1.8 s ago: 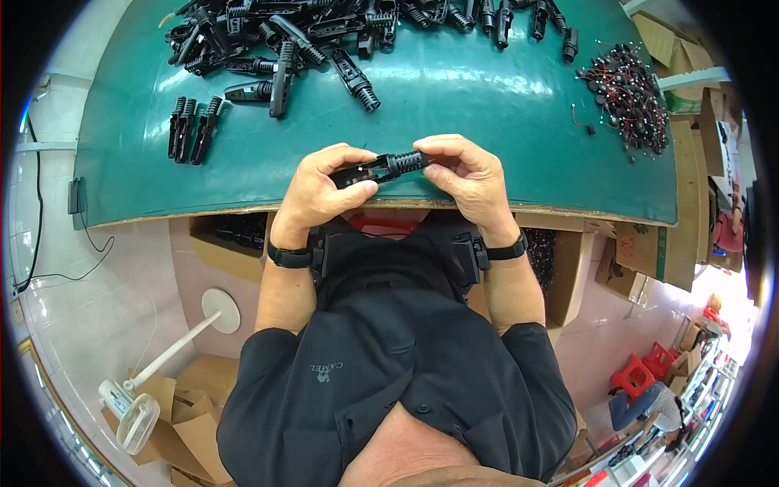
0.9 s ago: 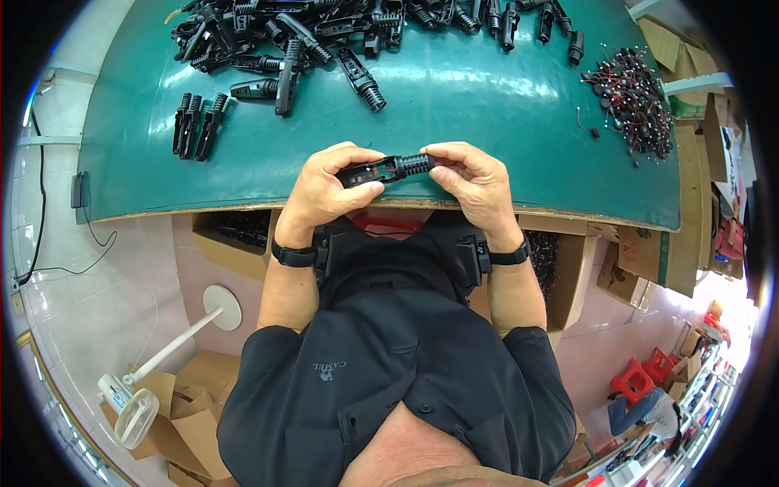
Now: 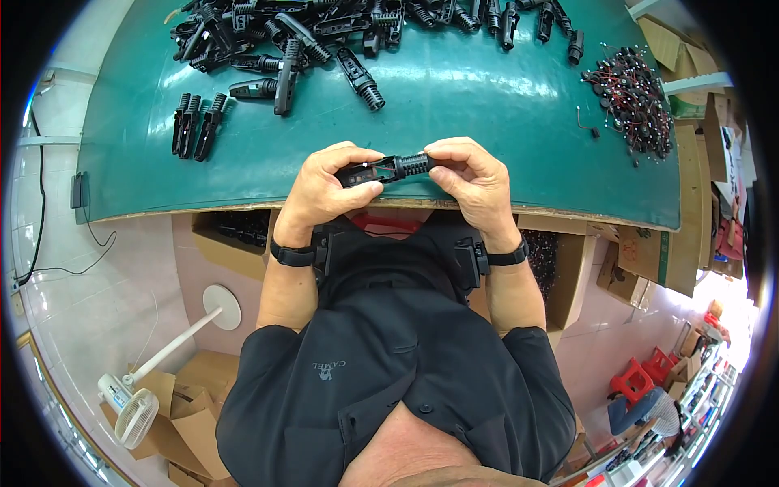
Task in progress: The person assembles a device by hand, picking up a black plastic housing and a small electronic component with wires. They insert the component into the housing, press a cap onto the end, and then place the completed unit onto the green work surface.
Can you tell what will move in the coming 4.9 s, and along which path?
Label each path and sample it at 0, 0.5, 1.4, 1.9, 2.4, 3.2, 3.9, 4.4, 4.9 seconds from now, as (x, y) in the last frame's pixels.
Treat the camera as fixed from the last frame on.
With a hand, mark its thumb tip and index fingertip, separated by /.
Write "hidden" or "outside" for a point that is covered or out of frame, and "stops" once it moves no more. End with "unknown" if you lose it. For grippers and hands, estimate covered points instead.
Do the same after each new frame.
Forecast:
black plastic housing: (382, 170) (383, 165) (378, 159) (378, 163) (378, 161) (246, 173) (212, 156) (201, 130) (200, 137)
black plastic housing: (256, 90) (256, 90) (256, 90) (256, 90) (256, 90) (256, 90) (256, 90) (256, 90) (280, 122)
black plastic housing: (287, 77) (287, 77) (287, 77) (287, 77) (287, 77) (287, 77) (287, 77) (287, 77) (303, 60)
left hand: (375, 189)/(379, 161) (376, 185)/(377, 157) (370, 179)/(370, 154) (371, 184)/(371, 157) (371, 183)/(370, 155) (252, 184)/(236, 160) (217, 168)/(205, 158) (209, 145)/(189, 135) (256, 147)/(235, 116)
right hand: (431, 173)/(430, 152) (424, 170)/(426, 145) (402, 178)/(422, 129) (418, 167)/(421, 138) (418, 162)/(421, 146) (407, 177)/(400, 167) (400, 182)/(394, 174) (272, 126)/(256, 100) (299, 109)/(277, 89)

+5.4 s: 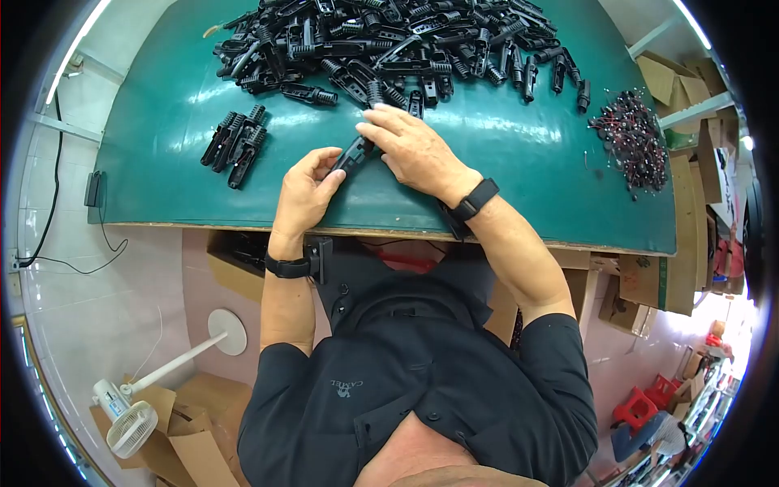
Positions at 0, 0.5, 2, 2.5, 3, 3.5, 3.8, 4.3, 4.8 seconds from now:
black plastic housing: (352, 157) (361, 156) (346, 160) (342, 161) (406, 191) (402, 189) (397, 183) (373, 192) (369, 197)
black plastic housing: (379, 103) (391, 120) (451, 125) (476, 112) stops
small round black component with wires: (598, 173) (598, 173) (598, 173) (598, 173) (598, 173) (594, 175) (566, 177) (455, 209) (426, 225)
left hand: (341, 173)/(336, 150) (354, 178)/(350, 153) (338, 181)/(336, 156) (337, 180)/(335, 160) (401, 199)/(411, 172) (405, 202)/(408, 169) (402, 195)/(401, 165) (391, 203)/(382, 171) (393, 207)/(381, 173)
right hand: (385, 154)/(364, 127) (390, 150)/(387, 98) (458, 141)/(463, 111) (411, 140)/(408, 114) (427, 190)/(424, 170) (595, 172)/(600, 168) (569, 167)/(567, 163) (453, 221)/(445, 205) (424, 236)/(418, 215)

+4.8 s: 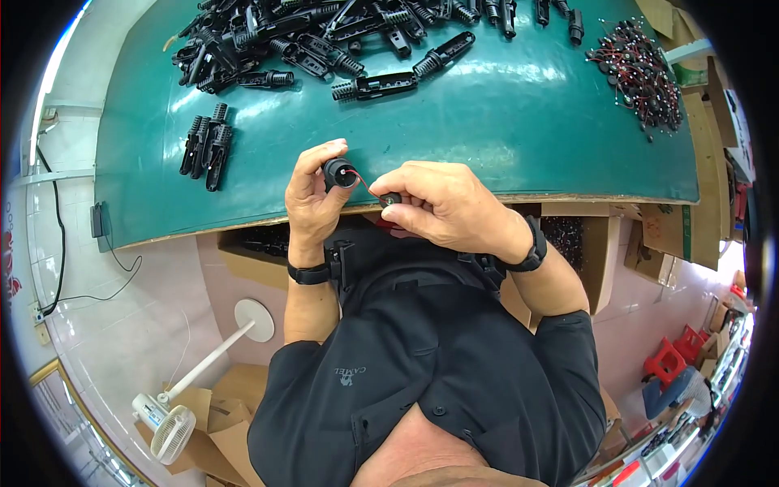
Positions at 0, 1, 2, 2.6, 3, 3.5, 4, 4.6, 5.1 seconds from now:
black plastic housing: (336, 174) (344, 174) (345, 175) (347, 175) (346, 176) (355, 173) (368, 169) stops
small round black component with wires: (389, 200) (392, 200) (389, 202) (387, 204) (381, 201) (393, 178) (412, 170) (415, 155) (418, 154)
left hand: (360, 181)/(338, 148) (363, 185)/(342, 151) (366, 182)/(345, 151) (367, 183)/(346, 152) (367, 183)/(346, 151) (364, 179)/(355, 152) (368, 183)/(366, 150) (375, 177)/(367, 146) (377, 177)/(365, 150)
right hand: (389, 212)/(376, 190) (386, 216)/(382, 195) (378, 222)/(386, 203) (377, 221)/(392, 210) (373, 219)/(390, 212) (384, 197)/(406, 209) (406, 173)/(413, 186) (416, 157)/(413, 159) (422, 152)/(415, 151)

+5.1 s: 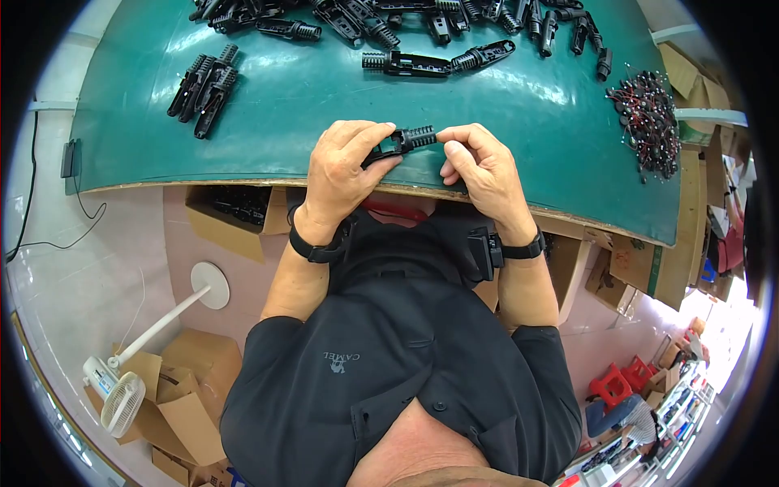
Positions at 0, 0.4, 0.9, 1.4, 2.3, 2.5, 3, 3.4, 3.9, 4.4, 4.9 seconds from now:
black plastic housing: (392, 145) (394, 146) (397, 148) (402, 142) (352, 127) (362, 127) (358, 129) (359, 132) (372, 138) (364, 147) (357, 155)
small round black component with wires: (443, 142) (446, 142) (445, 140) (448, 131) (464, 145) (455, 153) (449, 162) (453, 162) (448, 169) (509, 170) (470, 178)
left hand: (393, 157)/(392, 126) (396, 162)/(394, 128) (400, 166)/(396, 130) (402, 158)/(394, 115) (384, 147)/(365, 117) (390, 144)/(373, 121) (385, 143)/(370, 124) (399, 149)/(368, 121) (403, 150)/(370, 121) (385, 160)/(375, 121) (383, 168)/(377, 129)
right hand: (449, 142)/(439, 139) (451, 141)/(439, 140) (448, 139)/(435, 139) (456, 126)/(441, 122) (449, 144)/(447, 133) (439, 153)/(438, 140) (433, 165)/(432, 151) (436, 165)/(437, 152) (428, 171)/(435, 154) (498, 178)/(492, 156) (455, 187)/(453, 174)

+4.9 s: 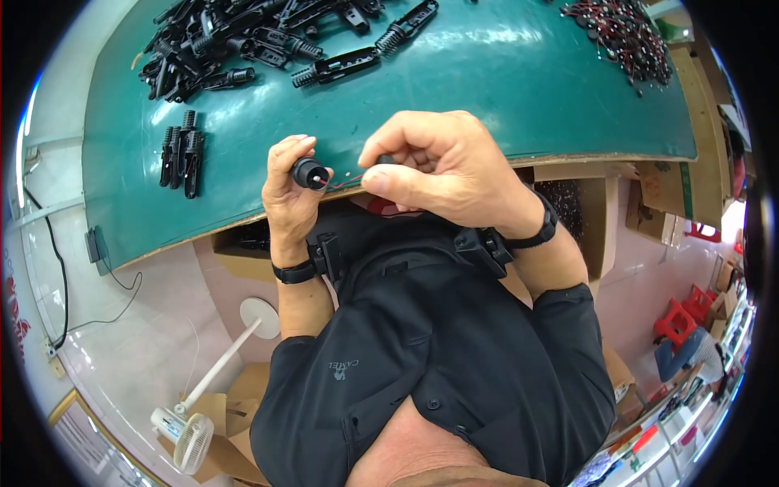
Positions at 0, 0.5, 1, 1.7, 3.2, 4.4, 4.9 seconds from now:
black plastic housing: (306, 173) (312, 175) (317, 174) (341, 163) stops
small round black component with wires: (385, 162) (370, 158) (371, 155) (387, 141) stops
left hand: (337, 175)/(313, 142) (340, 176)/(319, 146) (343, 177)/(322, 143) (357, 180)/(330, 147) (354, 178)/(336, 146) stops
right hand: (368, 177)/(368, 164) (352, 172)/(358, 165) (354, 169)/(357, 163) (378, 157)/(374, 136) (383, 142)/(378, 131) (381, 149)/(376, 130) (383, 151)/(380, 135)

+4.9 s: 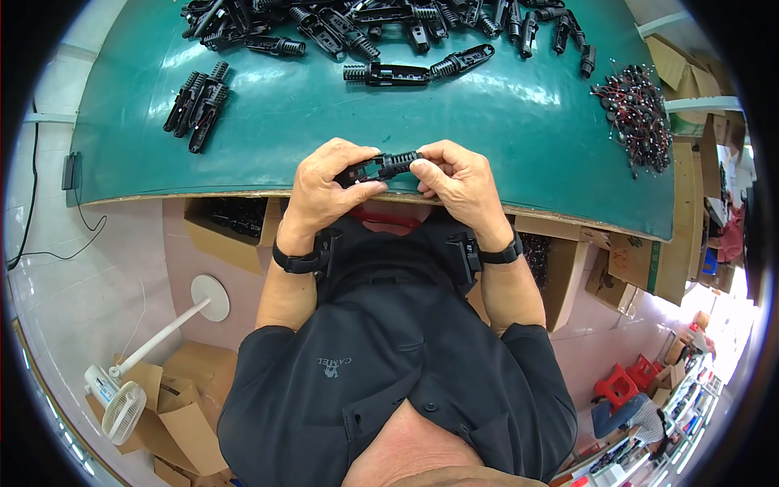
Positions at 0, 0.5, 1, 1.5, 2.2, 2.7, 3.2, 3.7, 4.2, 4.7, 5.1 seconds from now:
black plastic housing: (374, 169) (377, 169) (377, 171) (378, 162) (375, 166) (322, 156) (303, 130) (246, 132) (213, 117) (209, 127) (216, 128)
black plastic housing: (387, 75) (387, 75) (387, 75) (387, 75) (387, 75) (387, 75) (387, 75) (387, 75) (387, 75) (387, 80) (368, 119)
right hand: (414, 168)/(413, 152) (414, 173)/(412, 148) (419, 170)/(412, 148) (402, 177)/(421, 132) (398, 182)/(420, 130) (409, 178)/(424, 133) (408, 179)/(410, 150) (403, 187)/(404, 158) (390, 170)/(385, 146) (397, 91)/(399, 69) (373, 138)/(382, 111)

